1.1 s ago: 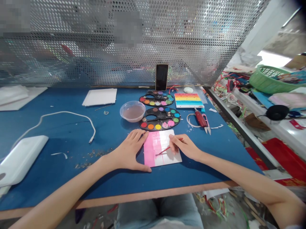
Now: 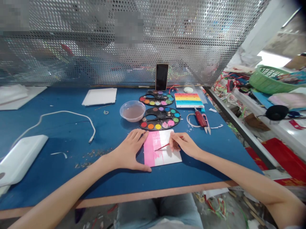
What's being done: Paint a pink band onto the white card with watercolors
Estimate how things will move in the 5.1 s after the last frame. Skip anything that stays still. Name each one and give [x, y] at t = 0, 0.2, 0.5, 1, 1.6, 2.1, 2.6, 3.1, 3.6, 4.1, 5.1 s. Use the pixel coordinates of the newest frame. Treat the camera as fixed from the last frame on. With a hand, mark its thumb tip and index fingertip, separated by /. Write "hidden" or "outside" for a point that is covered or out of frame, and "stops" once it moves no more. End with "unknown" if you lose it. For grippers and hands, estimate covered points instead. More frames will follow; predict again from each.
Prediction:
thin red paintbrush: [167, 145] [170, 149] [168, 147] [170, 146] [170, 144] [186, 119] [182, 121] [181, 124] [175, 136] [170, 144] [171, 144]
right hand: [171, 132]/[172, 149] [171, 131]/[176, 149] [171, 131]/[174, 149] [172, 129]/[176, 148] [175, 127]/[176, 146] [190, 112]/[189, 125] [183, 118]/[184, 129] [183, 118]/[185, 130] [181, 123]/[184, 139] [173, 130]/[178, 147] [172, 129]/[177, 146]

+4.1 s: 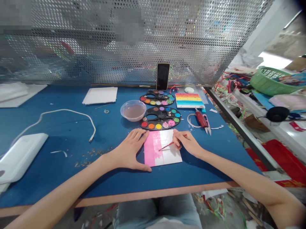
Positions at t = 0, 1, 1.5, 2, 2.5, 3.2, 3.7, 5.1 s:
thin red paintbrush: [170, 144] [171, 144] [172, 144] [170, 143] [171, 145] [173, 145] [168, 147] [168, 150]
right hand: [173, 130]/[178, 147] [173, 129]/[177, 146] [173, 128]/[179, 146] [173, 129]/[176, 146] [173, 132]/[176, 150] [176, 130]/[180, 149] [173, 134]/[174, 152] [172, 135]/[176, 155]

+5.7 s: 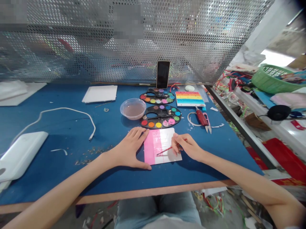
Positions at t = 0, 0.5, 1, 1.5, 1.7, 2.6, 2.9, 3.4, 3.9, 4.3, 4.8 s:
thin red paintbrush: [169, 149] [168, 149] [166, 150] [167, 151] [167, 149] [170, 150] [170, 148] [171, 146] [182, 121] [181, 121] [181, 124]
right hand: [172, 134]/[176, 154] [171, 136]/[176, 155] [170, 138]/[173, 157] [171, 138]/[173, 157] [171, 138]/[172, 157] [173, 135]/[178, 155] [173, 134]/[177, 154] [178, 129]/[180, 151] [184, 118]/[183, 129] stops

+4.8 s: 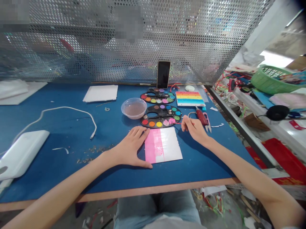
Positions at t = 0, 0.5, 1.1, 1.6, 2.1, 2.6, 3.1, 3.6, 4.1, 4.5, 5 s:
thin red paintbrush: [182, 123] [183, 122] [168, 146] [167, 149] [171, 147] [171, 145] [171, 146] [171, 147] [169, 150] [171, 149] [173, 146]
right hand: [184, 116]/[184, 130] [187, 115]/[186, 129] [170, 134]/[178, 150] [171, 136]/[177, 153] [173, 133]/[181, 151] [175, 132]/[180, 151] [174, 133]/[181, 151] [175, 134]/[181, 154] [171, 138]/[177, 156] [172, 137]/[179, 156] [175, 133]/[181, 153]

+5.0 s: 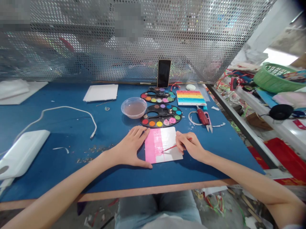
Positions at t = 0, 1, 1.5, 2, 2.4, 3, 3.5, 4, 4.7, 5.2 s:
thin red paintbrush: [173, 146] [170, 151] [168, 153] [175, 149] [175, 148] [175, 146] [174, 148] [172, 152] [172, 146] [182, 121]
right hand: [175, 133]/[182, 153] [173, 137]/[179, 158] [171, 141]/[177, 160] [174, 136]/[183, 155] [176, 134]/[184, 153] [176, 131]/[184, 151] [176, 133]/[184, 151] [173, 138]/[181, 158] [176, 133]/[180, 152] [184, 118]/[185, 129]

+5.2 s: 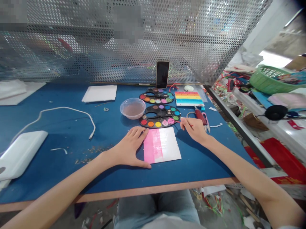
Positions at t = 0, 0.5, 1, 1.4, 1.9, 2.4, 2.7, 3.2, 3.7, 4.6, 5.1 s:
thin red paintbrush: [180, 122] [179, 122] [178, 123] [179, 123] [181, 122] [181, 122] [175, 131] [167, 153] [167, 153] [170, 153] [169, 152]
right hand: [183, 119]/[183, 130] [180, 120]/[181, 131] [179, 119]/[180, 130] [181, 117]/[181, 129] [184, 114]/[185, 128] [184, 114]/[184, 128] [182, 123]/[178, 135] [169, 140]/[174, 158] [168, 142]/[174, 159] [170, 138]/[180, 156] [170, 139]/[178, 157]

